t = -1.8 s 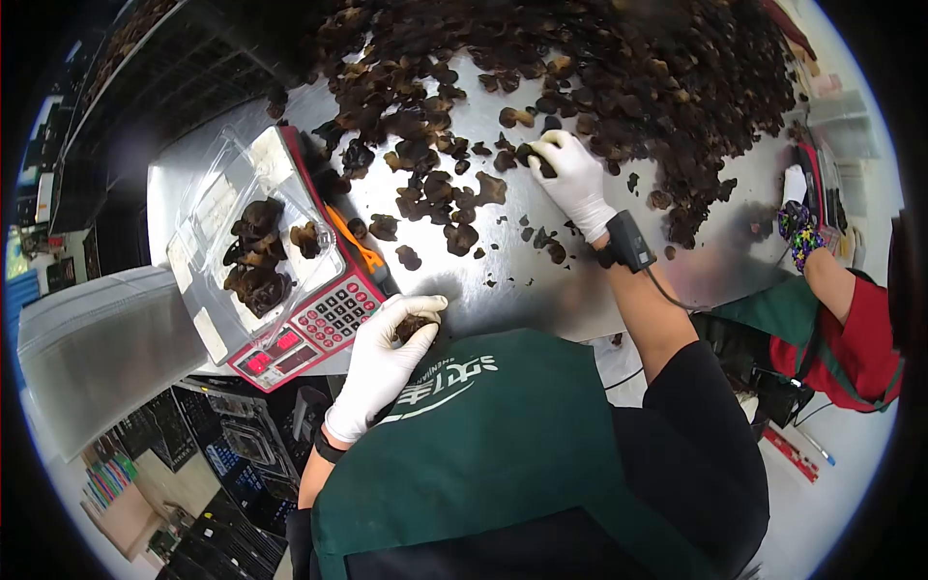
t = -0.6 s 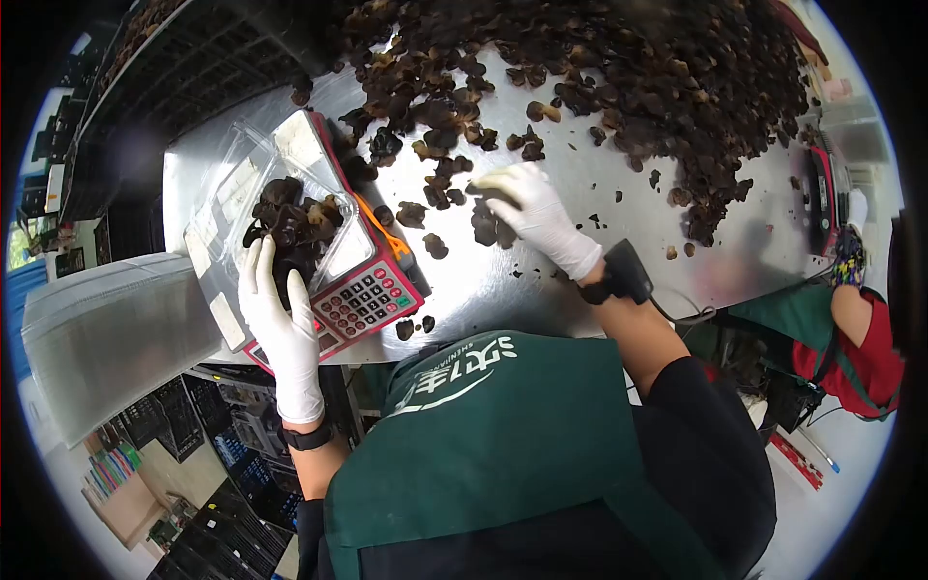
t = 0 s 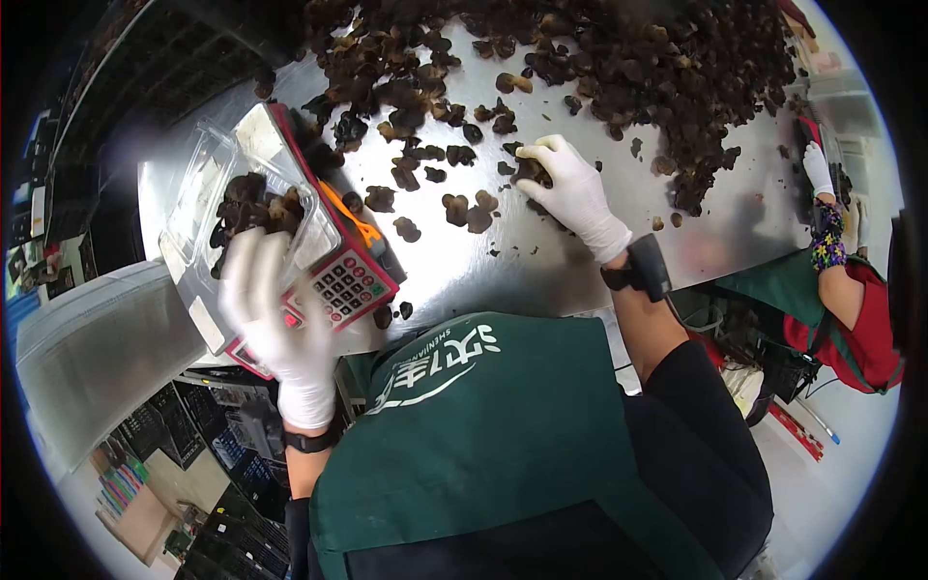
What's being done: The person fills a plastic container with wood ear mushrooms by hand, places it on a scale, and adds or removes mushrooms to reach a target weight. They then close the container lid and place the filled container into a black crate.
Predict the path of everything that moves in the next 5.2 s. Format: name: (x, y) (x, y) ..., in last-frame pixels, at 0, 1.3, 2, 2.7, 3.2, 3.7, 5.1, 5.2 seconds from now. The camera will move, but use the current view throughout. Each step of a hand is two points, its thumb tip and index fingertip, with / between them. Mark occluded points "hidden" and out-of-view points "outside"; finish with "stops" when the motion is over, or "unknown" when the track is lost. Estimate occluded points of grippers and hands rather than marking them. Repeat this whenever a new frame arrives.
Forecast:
small handful of wood ear mushrooms: (531, 173) (228, 332) hidden hidden hidden hidden hidden hidden
small handful of wood ear mushrooms: hidden hidden hidden hidden hidden (359, 106) (314, 149) (286, 156)
left hand: (290, 275)/(274, 233) (241, 323)/(234, 313) (243, 292)/(193, 249) (154, 266)/(126, 242) (270, 252)/(216, 198) (175, 285)/(145, 266) (165, 261)/(144, 247) (171, 244)/(147, 235)
right hand: (527, 177)/(527, 154) (407, 179)/(410, 168) (245, 277)/(213, 264) (521, 144)/(514, 118) (377, 212)/(355, 194) (367, 108)/(349, 96) (306, 146)/(290, 140) (275, 153)/(260, 144)

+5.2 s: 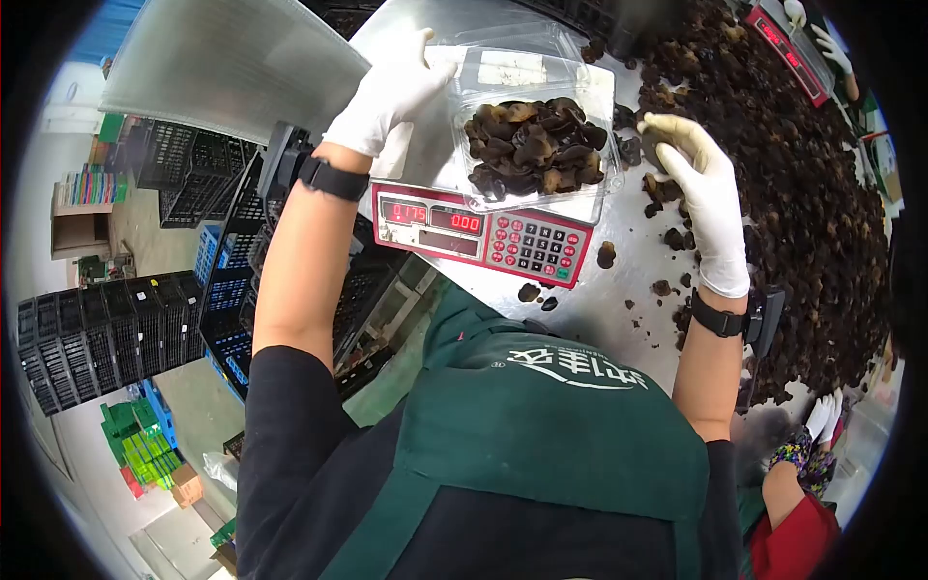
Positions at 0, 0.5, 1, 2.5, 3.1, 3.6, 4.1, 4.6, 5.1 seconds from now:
clear plastic clamshell container: (534, 138) (534, 138) (531, 157) (184, 180) hidden hidden hidden hidden hidden
clear plastic clamshell container: hidden hidden hidden hidden hidden (480, 77) (520, 122) (522, 125) (524, 103)
small handful of wood ear mushrooms: (661, 152) (681, 194) hidden hidden hidden hidden hidden hidden hidden
few wood ear mushroom pieces: hidden hidden hidden hidden hidden hidden (725, 184) (716, 192) (515, 155)
left hand: (451, 65)/(425, 34) (447, 77)/(454, 25) (480, 203)/(469, 144) (175, 189)/(151, 169) (120, 51)/(120, 58) (463, 155)/(486, 140) (510, 203)/(532, 175) (520, 206)/(542, 175) (512, 199)/(521, 183)
right hand: (661, 144)/(650, 121) (692, 171)/(666, 160) (621, 176)/(606, 154) (697, 257)/(678, 236) (710, 303)/(700, 284) (680, 186)/(677, 172) (729, 184)/(727, 170) (715, 186)/(714, 180) (552, 153)/(550, 128)

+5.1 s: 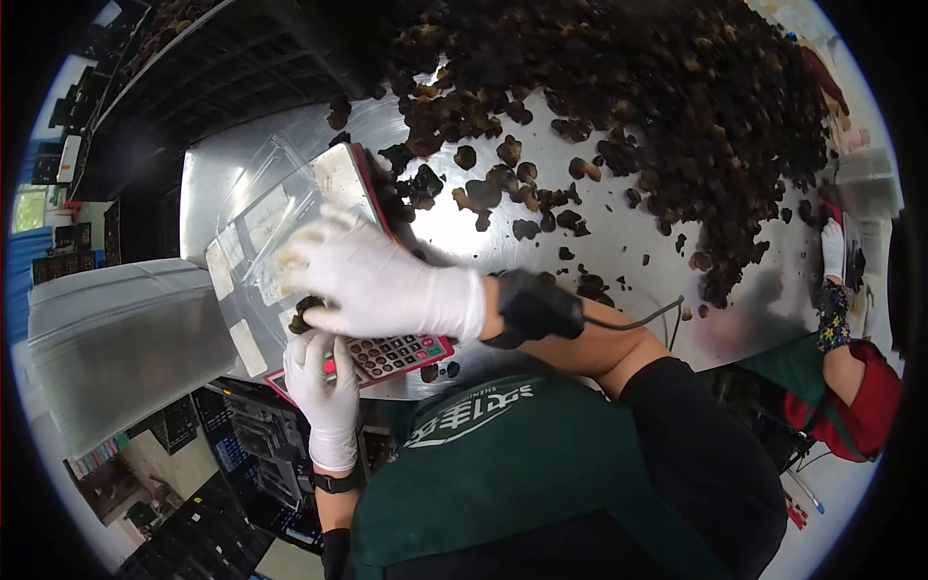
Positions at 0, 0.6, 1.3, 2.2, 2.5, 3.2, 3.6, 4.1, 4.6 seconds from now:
clear plastic clamshell container: (297, 239) (317, 257) (312, 259) (315, 251) stops
few wood ear mushroom pieces: (307, 310) (315, 259) (315, 259) hidden hidden hidden hidden hidden hidden
large handful of wood ear mushrooms: hidden (438, 125) (476, 108) (315, 236) (314, 237) (313, 232) (324, 265) (334, 266) (334, 266)
left hand: (333, 344)/(327, 330) (332, 337)/(331, 325) (334, 338)/(332, 323) (251, 287)/(223, 269) (227, 302)/(244, 282) (339, 282)/(326, 289) (305, 327)/(304, 330) (421, 358)/(415, 319) (323, 303)/(305, 272)
right hand: (315, 306)/(298, 287) (444, 146)/(438, 114) (437, 73)/(424, 81) (238, 233)/(240, 239) (245, 243)/(250, 247) (250, 255)/(253, 254) (281, 292)/(246, 267) (568, 312)/(554, 331) (568, 209)/(562, 175)

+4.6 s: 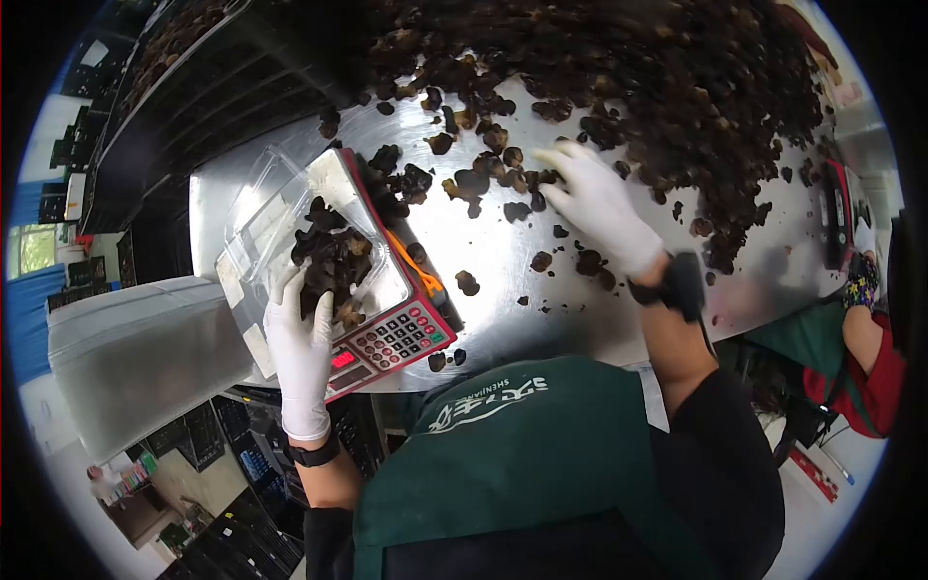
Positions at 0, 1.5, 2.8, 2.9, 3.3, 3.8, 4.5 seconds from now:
handful of wood ear mushrooms: hidden (453, 81) (288, 287) (290, 294) (271, 309) (317, 249) (317, 249)
left hand: (323, 297)/(305, 269) (436, 387)/(449, 363) (276, 292)/(265, 280) (277, 300)/(263, 291) (253, 319)/(246, 304) (315, 299)/(292, 263) (290, 313)/(256, 281)
right hand: (552, 185)/(542, 153) (440, 77)/(445, 63) (272, 272)/(273, 265) (281, 281)/(267, 269) (292, 301)/(269, 291) (494, 110)/(486, 79) (490, 83)/(468, 74)

